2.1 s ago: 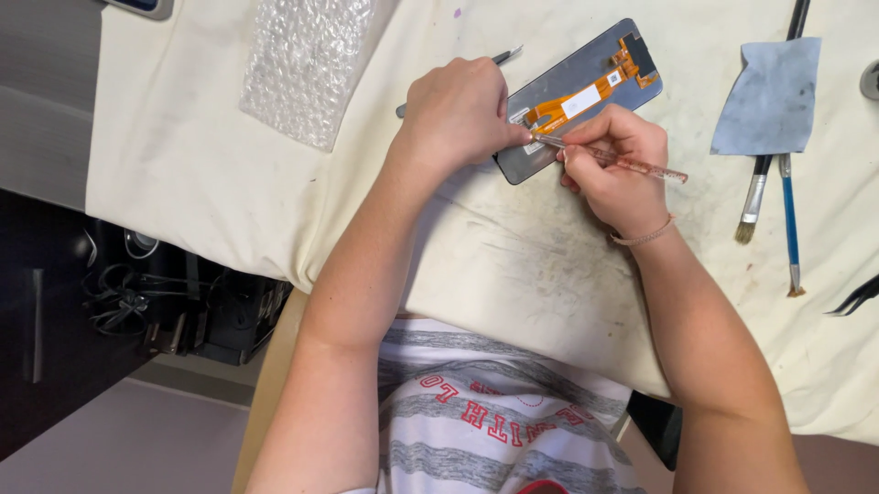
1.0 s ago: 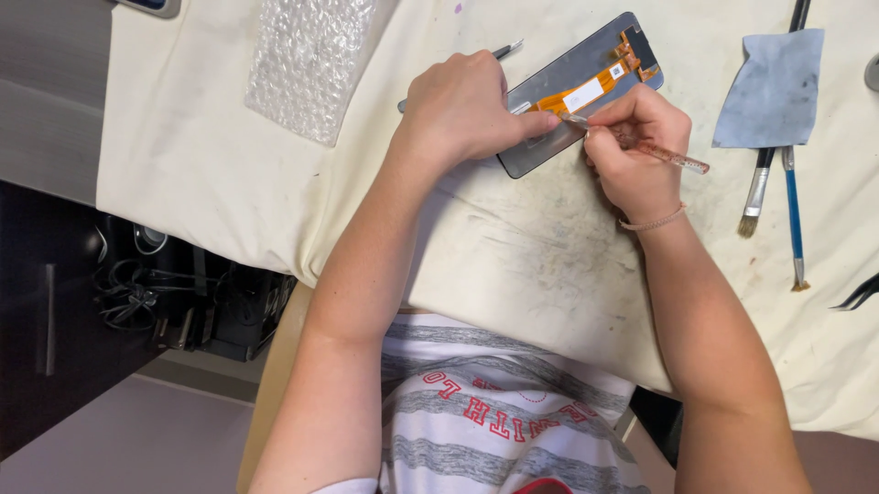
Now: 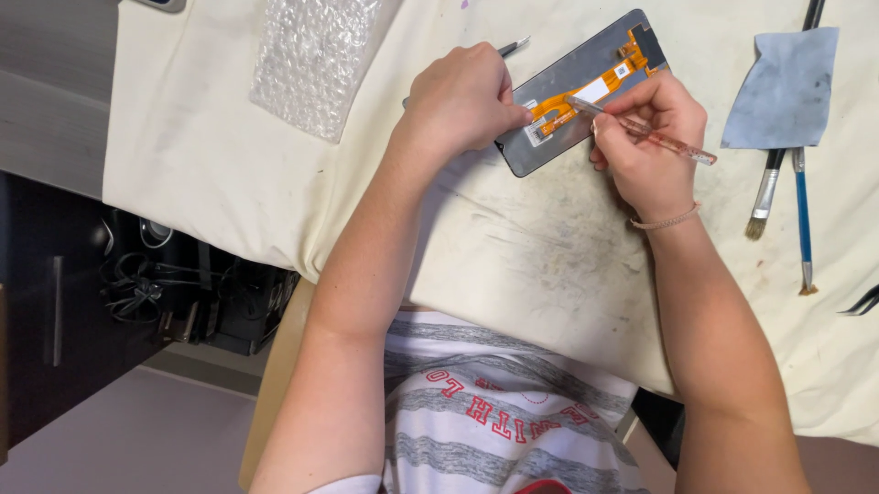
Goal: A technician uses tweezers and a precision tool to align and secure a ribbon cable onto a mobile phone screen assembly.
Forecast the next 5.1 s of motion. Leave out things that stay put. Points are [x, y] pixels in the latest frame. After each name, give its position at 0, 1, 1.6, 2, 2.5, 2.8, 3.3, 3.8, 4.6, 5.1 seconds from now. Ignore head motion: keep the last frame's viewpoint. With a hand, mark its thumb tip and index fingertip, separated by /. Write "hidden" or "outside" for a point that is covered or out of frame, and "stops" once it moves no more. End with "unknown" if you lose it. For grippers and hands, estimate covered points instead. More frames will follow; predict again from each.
phone screen assembly with orange ribbon cable: [582, 93] [580, 94] [579, 95] [579, 95] [576, 95] [577, 94] [579, 95] [577, 93] [577, 96] [521, 138]
small brush with clear pinkish handle: [641, 130] [604, 139] [619, 130] [644, 128] [659, 121] [667, 124] [707, 102] [693, 91] [687, 93] [651, 116]
left hand: [519, 119]/[493, 127] [521, 119]/[492, 128] [509, 123]/[491, 129] [510, 121]/[490, 129] [504, 123]/[488, 127] [505, 122]/[485, 128] [511, 122]/[491, 130] [505, 122]/[489, 129] [538, 114]/[484, 125] [593, 98]/[582, 120]
right hand: [605, 113]/[616, 117] [560, 126]/[577, 132] [583, 117]/[598, 121] [603, 115]/[617, 124] [625, 106]/[638, 111] [632, 111]/[637, 110] [674, 80]/[687, 87] [660, 68]/[672, 75] [640, 93]/[656, 68] [591, 97]/[629, 93]

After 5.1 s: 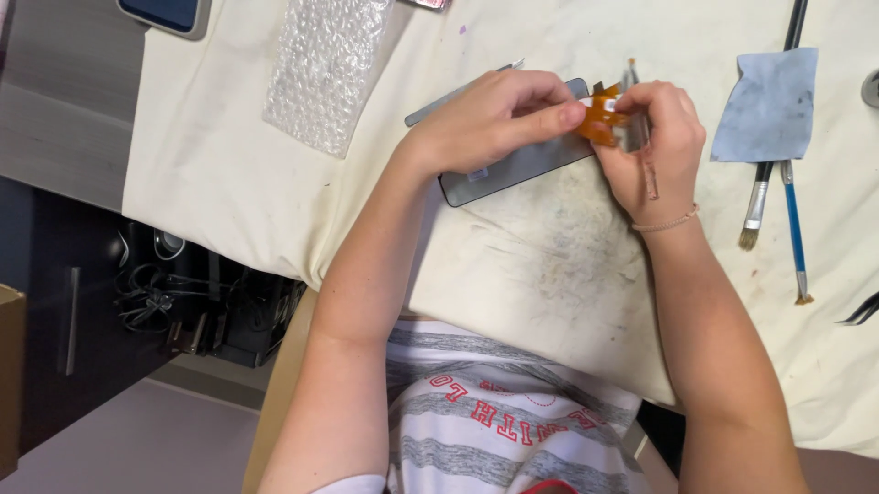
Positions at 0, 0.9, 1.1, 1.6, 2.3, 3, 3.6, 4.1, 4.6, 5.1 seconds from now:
phone screen assembly with orange ribbon cable: [518, 151] [519, 131] stops
small brush with clear pinkish handle: [643, 130] [695, 127] [687, 126] [681, 126] [688, 129] [681, 126] [675, 124] [669, 126] [670, 131] [684, 136]
left hand: [582, 112]/[575, 134] [577, 200]/[609, 99] [577, 199]/[608, 100] [559, 191]/[603, 103] [559, 210]/[599, 108] [547, 220]/[603, 120] [547, 219]/[606, 119] [541, 214]/[595, 132] stops
right hand: [585, 113]/[621, 109] [658, 99]/[647, 92] [653, 103]/[657, 102] [651, 103]/[650, 107] [663, 114]/[655, 104] [646, 106]/[643, 106] [640, 102]/[637, 101] [636, 105]/[632, 104] [631, 111]/[628, 111] [645, 119]/[643, 127]

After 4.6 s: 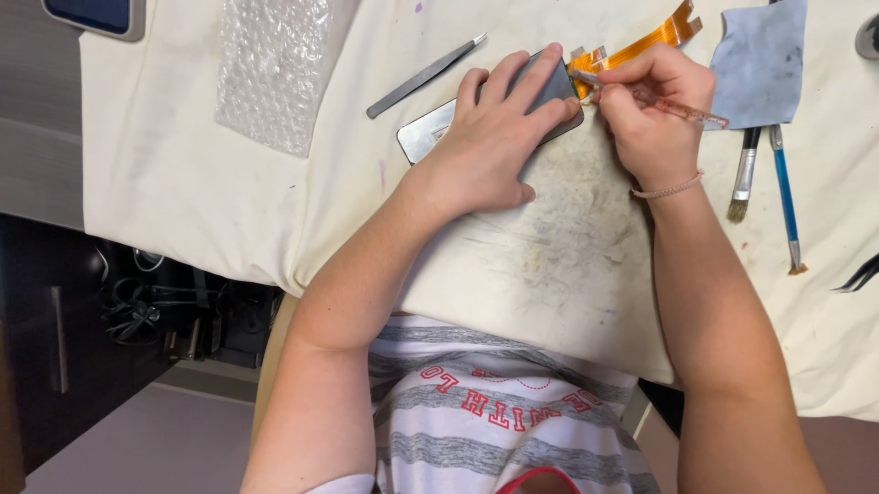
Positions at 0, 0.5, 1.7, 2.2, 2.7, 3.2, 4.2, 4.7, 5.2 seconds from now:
small brush with clear pinkish handle: [650, 100] [664, 104] [673, 111] [678, 112] [677, 112] [674, 102] [667, 93] [672, 102] [681, 97]
left hand: [517, 196]/[570, 116] [518, 200]/[568, 113] [526, 203]/[571, 82] stops
right hand: [608, 81]/[604, 81] [623, 88]/[621, 98] [635, 91]/[630, 101] [638, 92]/[637, 106] [642, 96]/[637, 106] [643, 81]/[639, 84] [639, 71]/[635, 74] [631, 85]/[629, 90] [643, 79]/[638, 83]

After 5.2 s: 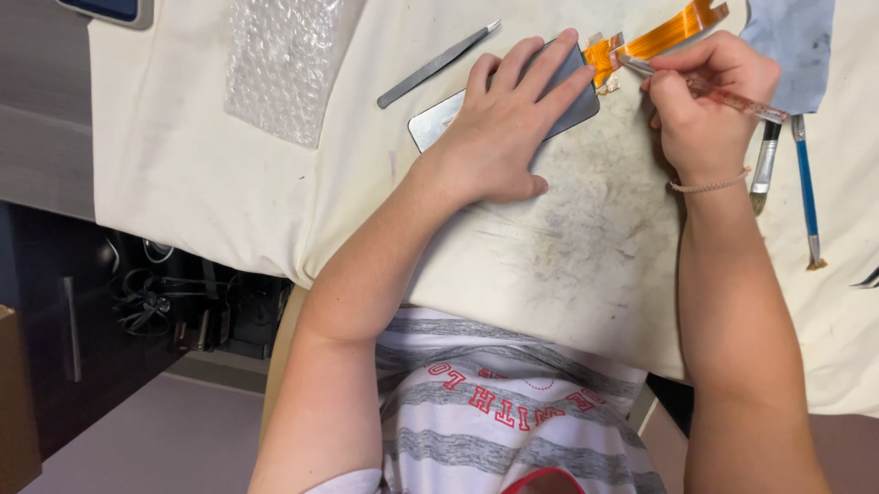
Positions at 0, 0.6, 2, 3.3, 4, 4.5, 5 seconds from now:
small brush with clear pinkish handle: [702, 88] [714, 82] [749, 74] [789, 58] [799, 56] [779, 63] [734, 82]
left hand: [538, 194]/[587, 70] [538, 193]/[589, 71] [537, 193]/[590, 72] [536, 193]/[593, 70] [539, 194]/[590, 72] [562, 208]/[591, 72] [557, 203]/[592, 72]
right hand: [663, 69]/[657, 73] [675, 60]/[667, 62] [700, 59]/[691, 59] [746, 36]/[744, 53] [769, 25]/[770, 34] [741, 42]/[739, 43] [700, 59]/[693, 60]

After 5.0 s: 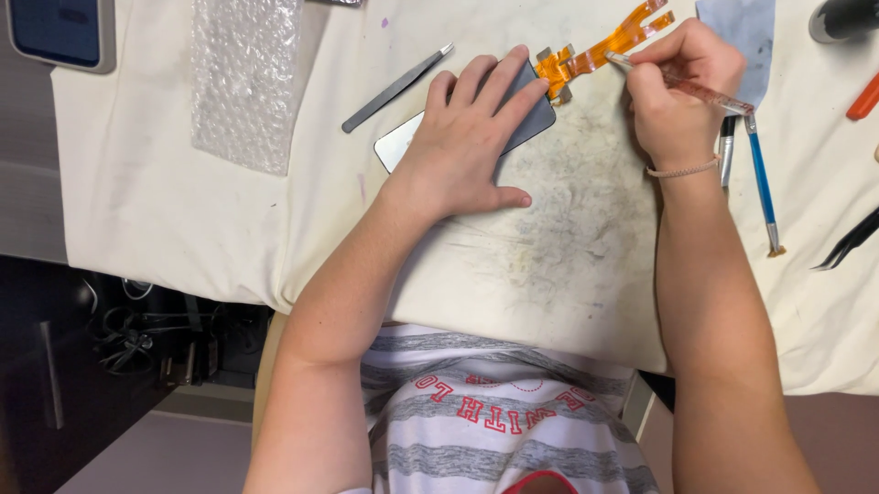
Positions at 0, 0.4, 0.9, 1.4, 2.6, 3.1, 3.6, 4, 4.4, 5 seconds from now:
phone screen assembly with orange ribbon cable: [466, 118] [467, 117] [468, 118] [467, 117] [468, 116] [466, 117] [466, 117] [461, 124] [459, 126] [459, 145]
small brush with clear pinkish handle: [679, 82] [661, 88] [668, 73] [686, 67] [723, 45] [726, 45] [723, 48] [713, 55] [718, 54] [831, 217]
left hand: [525, 209]/[544, 83] [525, 205]/[545, 83] [525, 206]/[545, 84] [525, 207]/[544, 83] [526, 206]/[544, 83] [525, 205]/[543, 84] [524, 205]/[544, 84] [523, 204]/[538, 83] [529, 199]/[539, 83] [517, 90]/[483, 39]
right hand: [645, 63]/[639, 64] [622, 78]/[613, 74] [630, 59]/[626, 60] [647, 47]/[651, 49] [685, 26]/[676, 33] [686, 12]/[693, 16] [695, 21]/[707, 20] [681, 36]/[693, 38] [690, 30]/[698, 25] [825, 176]/[840, 208]

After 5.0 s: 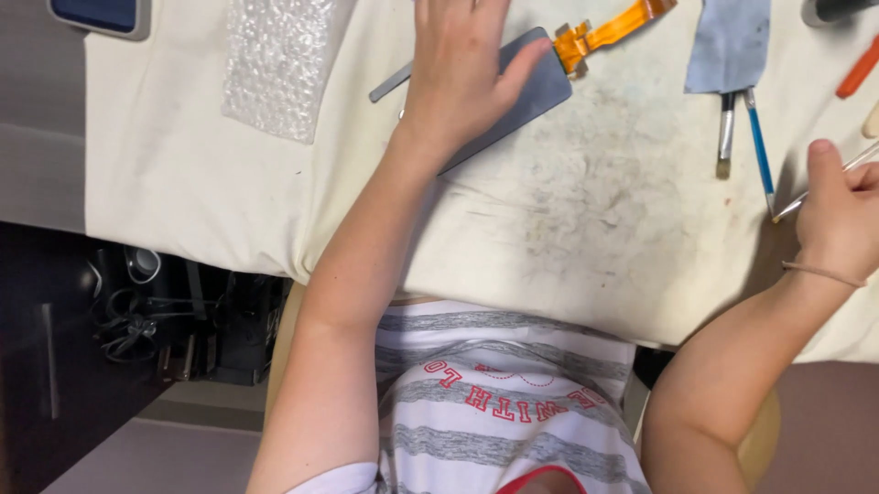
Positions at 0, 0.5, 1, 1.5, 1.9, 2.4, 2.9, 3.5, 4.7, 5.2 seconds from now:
phone screen assembly with orange ribbon cable: [489, 103] [489, 103] [489, 103] [488, 89] [489, 86] [485, 81] [484, 76] stops
small brush with clear pinkish handle: [835, 178] [868, 129] stops
blue-handled brush: [761, 150] [774, 153] [761, 144] [657, 89] [680, 64] [645, 70] [650, 78] [654, 71] [658, 74] [675, 72]
left hand: [547, 46]/outside [555, 39]/[540, 4] [636, 134]/[653, 56] [561, 52]/outside [560, 85]/[559, 47] [545, 103]/[561, 40] [545, 107]/[549, 54] [547, 107]/[554, 45] [547, 112]/[550, 54] [546, 109]/[551, 56]
right hand: [827, 142]/[842, 171] [792, 202]/[797, 200] [807, 211]/[793, 190] [640, 154]/[638, 146] [634, 21]/outside [598, 37]/[605, 37] [597, 52]/[603, 50] [604, 49]/[607, 46] [600, 51]/[606, 51] [608, 68]/[610, 59]

